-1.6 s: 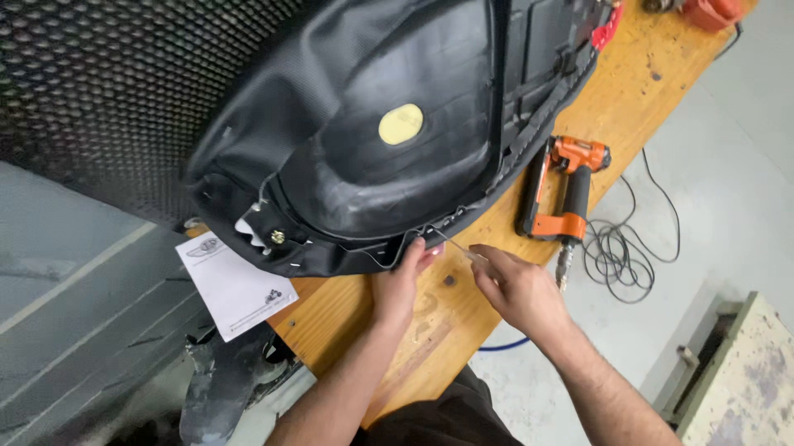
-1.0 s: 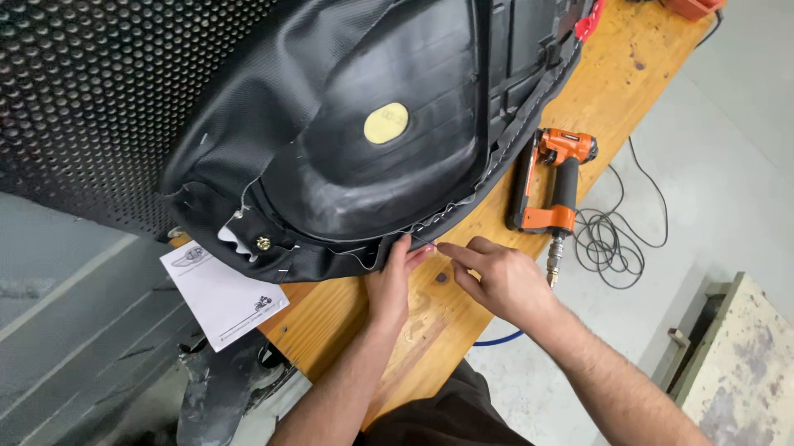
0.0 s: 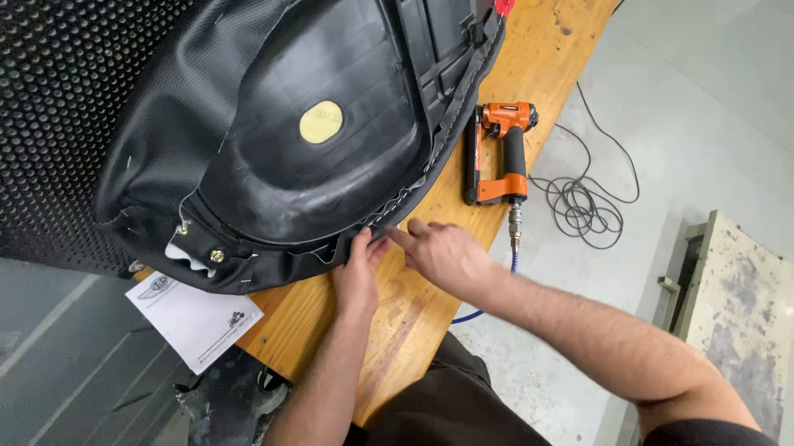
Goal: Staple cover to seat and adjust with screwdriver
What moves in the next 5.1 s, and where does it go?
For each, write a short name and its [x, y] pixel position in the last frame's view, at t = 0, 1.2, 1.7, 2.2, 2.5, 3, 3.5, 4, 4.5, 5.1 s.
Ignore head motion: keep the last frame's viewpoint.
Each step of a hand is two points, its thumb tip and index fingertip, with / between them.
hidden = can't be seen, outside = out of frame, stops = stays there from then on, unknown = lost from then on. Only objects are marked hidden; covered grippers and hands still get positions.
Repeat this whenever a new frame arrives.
small clear-handled screwdriver: [402, 238] [404, 237] [405, 238] [397, 245] [408, 233] [413, 226] [400, 237] [419, 231] [389, 226] [379, 225]
right hand: [408, 262]/[395, 240] [411, 250]/[400, 234] [409, 251]/[398, 235] [396, 256]/[393, 240] [419, 246]/[408, 235] [418, 233]/[403, 226] [406, 258]/[396, 233] [415, 246]/[415, 238] [388, 235]/[387, 225] [386, 232]/[390, 225]

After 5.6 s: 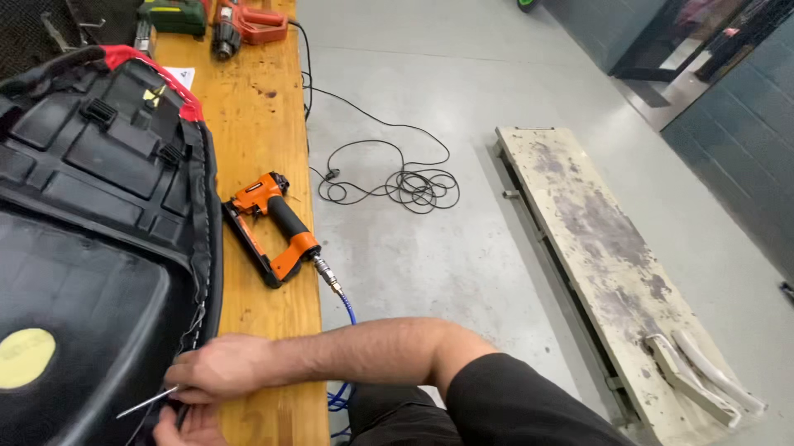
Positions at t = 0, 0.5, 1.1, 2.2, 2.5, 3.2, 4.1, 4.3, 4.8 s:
small clear-handled screwdriver: [164, 394] [171, 403] [182, 395] [210, 378] [214, 377] [223, 409] [189, 410] stops
left hand: [169, 413]/[174, 399] [166, 398]/[183, 392] [167, 381]/[192, 377] [173, 391]/[192, 376] [171, 391]/[182, 377] [214, 425]/[239, 426] [156, 445]/[158, 442] [146, 435]/outside [164, 402]/[154, 436]
right hand: [176, 401]/[180, 385] [211, 397]/[205, 398] [213, 395]/[220, 391] [217, 385]/[208, 386] [221, 384]/[202, 384] [243, 409]/[226, 410] [165, 414]/[166, 405] [171, 381]/[179, 369] [174, 365]/[159, 353]

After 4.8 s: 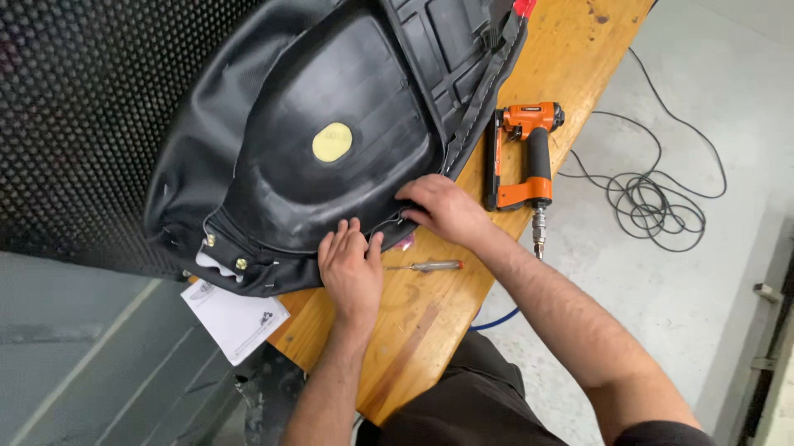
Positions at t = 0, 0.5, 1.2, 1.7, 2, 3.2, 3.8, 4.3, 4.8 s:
small clear-handled screwdriver: [426, 266] [426, 266] [390, 285] hidden hidden hidden hidden hidden hidden
orange pneumatic staple gun: [524, 156] [524, 156] [524, 156] [524, 156] [524, 156] [455, 241] [439, 239] [436, 233] [433, 236]
left hand: [380, 235]/[365, 252] [375, 232]/[365, 247] [376, 233]/[364, 246] [377, 234]/[364, 243] [376, 232]/[365, 243] [375, 234]/[363, 227] stops
right hand: [400, 215]/[398, 200] [496, 160]/[530, 141] [410, 295]/[408, 282] [367, 294]/[371, 284] [505, 172]/[531, 161] [445, 251]/[462, 262] [425, 248]/[448, 260] [420, 236]/[443, 248] [417, 247]/[438, 257]

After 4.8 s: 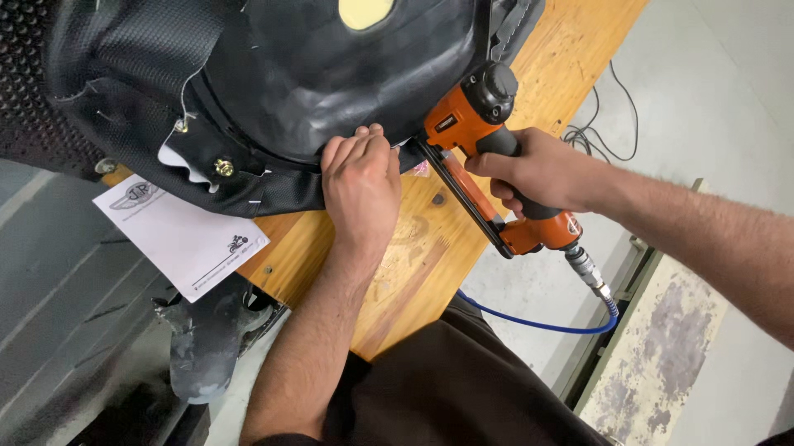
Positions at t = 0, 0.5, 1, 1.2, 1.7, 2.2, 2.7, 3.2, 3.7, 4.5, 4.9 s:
orange pneumatic staple gun: [493, 160] [492, 163] [497, 156] [497, 159] [490, 161] [490, 161] [498, 164] [500, 176] [482, 177] [476, 173] [486, 170]
right hand: [468, 170]/[490, 187] [471, 175]/[487, 186] [473, 175]/[496, 187] [472, 168]/[492, 182] [467, 172]/[487, 185] [465, 171]/[483, 185] [473, 164]/[489, 179] [476, 186]/[486, 197] [457, 183]/[474, 198] [451, 184]/[472, 196] [458, 175]/[478, 185]

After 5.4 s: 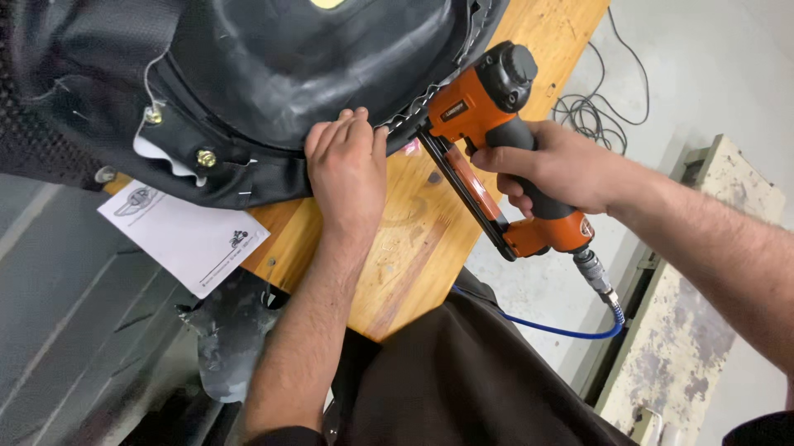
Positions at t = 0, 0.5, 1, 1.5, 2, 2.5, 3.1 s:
orange pneumatic staple gun: [502, 152] [475, 158] [464, 152] [467, 152] [459, 150] [456, 149] [452, 151]
left hand: [382, 129]/[368, 123] [372, 137]/[360, 140] [375, 137]/[362, 144] [357, 133]/[362, 148] [357, 133]/[362, 147] [356, 134]/[362, 147] [348, 130]/[360, 151]
right hand: [476, 163]/[487, 176] [449, 168]/[461, 178] [440, 162]/[465, 173] [444, 160]/[482, 180] [434, 158]/[476, 180] [434, 157]/[462, 170] [429, 159]/[465, 180]

